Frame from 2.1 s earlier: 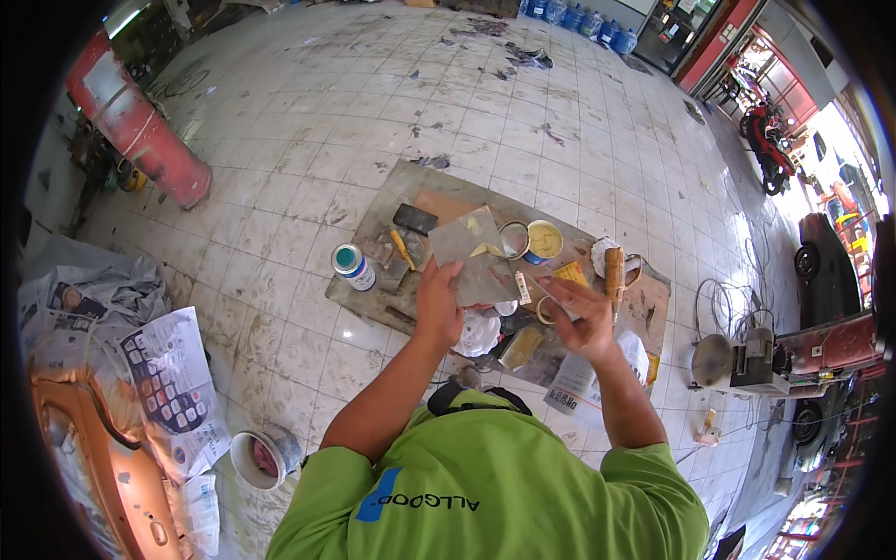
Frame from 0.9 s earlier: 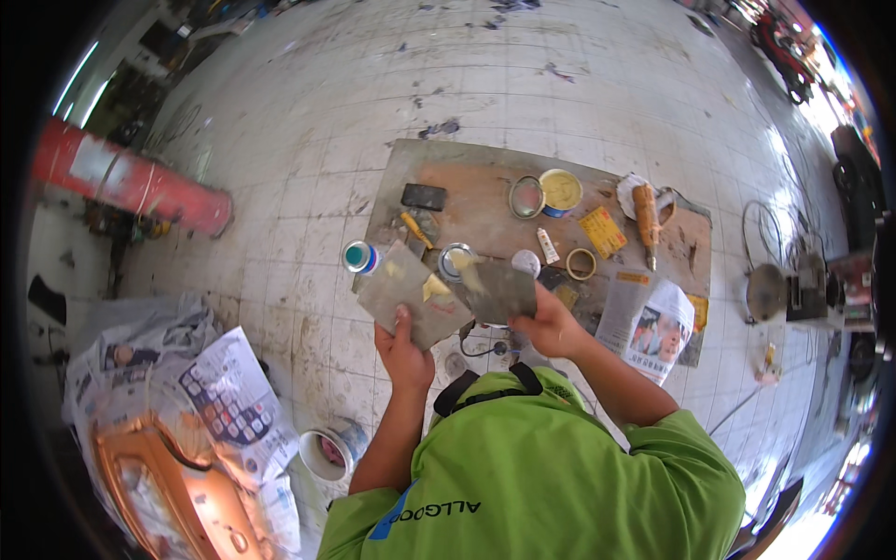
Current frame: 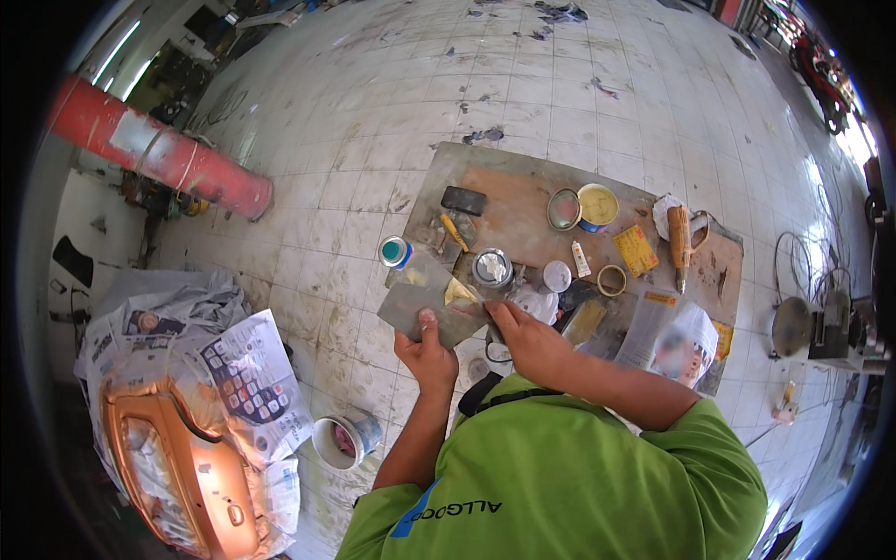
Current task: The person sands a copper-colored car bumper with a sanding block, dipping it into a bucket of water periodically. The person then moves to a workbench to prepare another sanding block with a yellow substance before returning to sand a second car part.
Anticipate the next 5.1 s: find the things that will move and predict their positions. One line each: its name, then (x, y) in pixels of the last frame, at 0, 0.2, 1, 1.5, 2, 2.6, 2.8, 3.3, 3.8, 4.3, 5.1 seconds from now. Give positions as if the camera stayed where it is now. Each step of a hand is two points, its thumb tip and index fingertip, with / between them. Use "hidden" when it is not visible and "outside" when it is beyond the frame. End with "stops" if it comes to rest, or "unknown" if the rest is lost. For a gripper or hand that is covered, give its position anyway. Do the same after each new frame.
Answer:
metal mixing plate with yellow putty: (433, 300) (389, 284) (446, 264) (468, 272) (442, 304) (422, 330) (419, 338) (415, 364) (404, 375) (434, 367) (475, 353)
flat metal putty scraper: (487, 308) (503, 296) (536, 318) (521, 297) (450, 276) (388, 320) (381, 331) (370, 340) (363, 352) (397, 335) (433, 355)
small white hardener tube: (580, 259) (580, 259) (580, 259) (580, 259) (580, 259) (566, 239) (520, 234) (443, 327) (436, 337) (459, 330) (592, 248)
left hand: (425, 312)/(414, 295) (390, 300)/(379, 280) (440, 273)/(437, 261) (452, 281)/(460, 260) (429, 306)/(433, 295) (409, 338)/(409, 328) (407, 343)/(412, 333) (403, 364)/(414, 357) (394, 375)/(408, 370) (428, 367)/(436, 366) (462, 362)/(468, 357)
right hand: (517, 339)/(494, 305) (542, 315)/(526, 279) (526, 298)/(505, 303) (523, 273)/(517, 277) (549, 256)/(549, 256) (556, 238)/(556, 234) (518, 244)/(513, 227) (450, 343)/(441, 329) (445, 353)/(440, 347) (468, 351)/(470, 346) (592, 232)/(588, 221)

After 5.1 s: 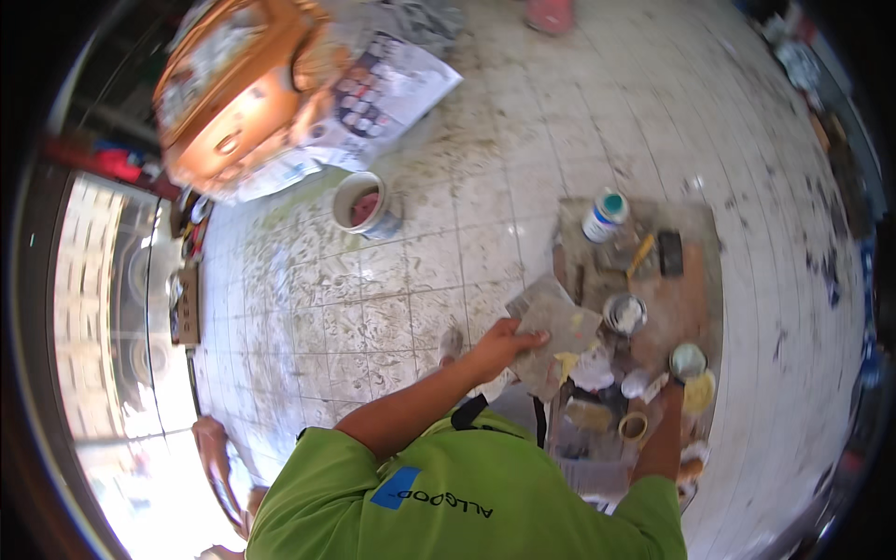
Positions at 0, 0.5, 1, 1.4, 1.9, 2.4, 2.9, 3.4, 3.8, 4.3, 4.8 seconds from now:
metal mixing plate with yellow putty: (554, 343) (356, 375) (259, 449) (234, 448) (212, 445) (195, 444) (200, 479) (189, 490) (185, 484) (182, 482) (172, 481)
flat metal putty scraper: (535, 298) (330, 348) (251, 456) (234, 437) (221, 460) (210, 443) (180, 417) (173, 470) (175, 471) (167, 479) (177, 473)
left hand: (543, 336)/(545, 335) (343, 377)/(358, 365) (257, 456)/(260, 447) (232, 454)/(237, 447) (212, 454)/(215, 448) (197, 453)/(199, 444) (201, 485)/(204, 483) (188, 491)/(191, 492) (184, 485)/(186, 486) (181, 486)/(185, 486) (172, 486)/(175, 485)
right hand: (668, 382)/(677, 374) (537, 296)/(549, 300) (440, 356)/(434, 340) (249, 430)/(247, 422) (213, 429)/(221, 439) (198, 424)/(200, 427) (173, 415)/(174, 414) (174, 464)/(176, 473) (177, 465)/(178, 475) (164, 468)/(163, 477) (176, 464)/(181, 473)

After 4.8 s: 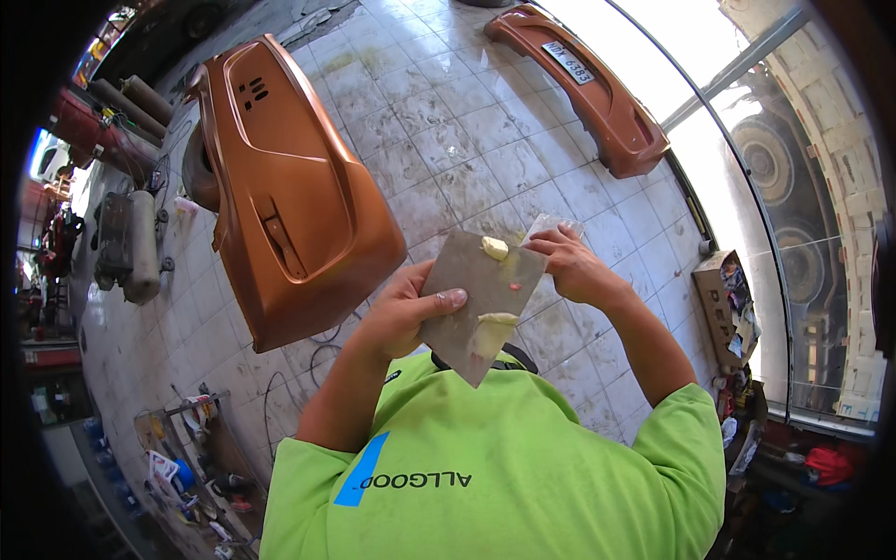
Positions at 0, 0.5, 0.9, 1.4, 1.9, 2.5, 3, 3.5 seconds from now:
metal mixing plate with yellow putty: (477, 302) (452, 285) (414, 221) (421, 227) (416, 241) (416, 243) (419, 246) (394, 222)
flat metal putty scraper: (549, 235) (533, 197) (535, 210) (533, 212) (496, 206) (492, 209) (496, 213) (474, 281)
left hand: (460, 292)/(475, 271) (450, 281)/(460, 266) (408, 230)/(409, 211) (412, 233)/(415, 217) (413, 248)/(417, 233) (411, 250)/(416, 235) (415, 253)/(421, 237) (389, 231)/(390, 218)
right hand: (559, 268)/(522, 264) (538, 257)/(506, 257) (541, 244)/(528, 207) (520, 252)/(486, 236) (482, 255)/(450, 242) (480, 256)/(450, 245) (487, 259)/(452, 247) (472, 314)/(436, 295)

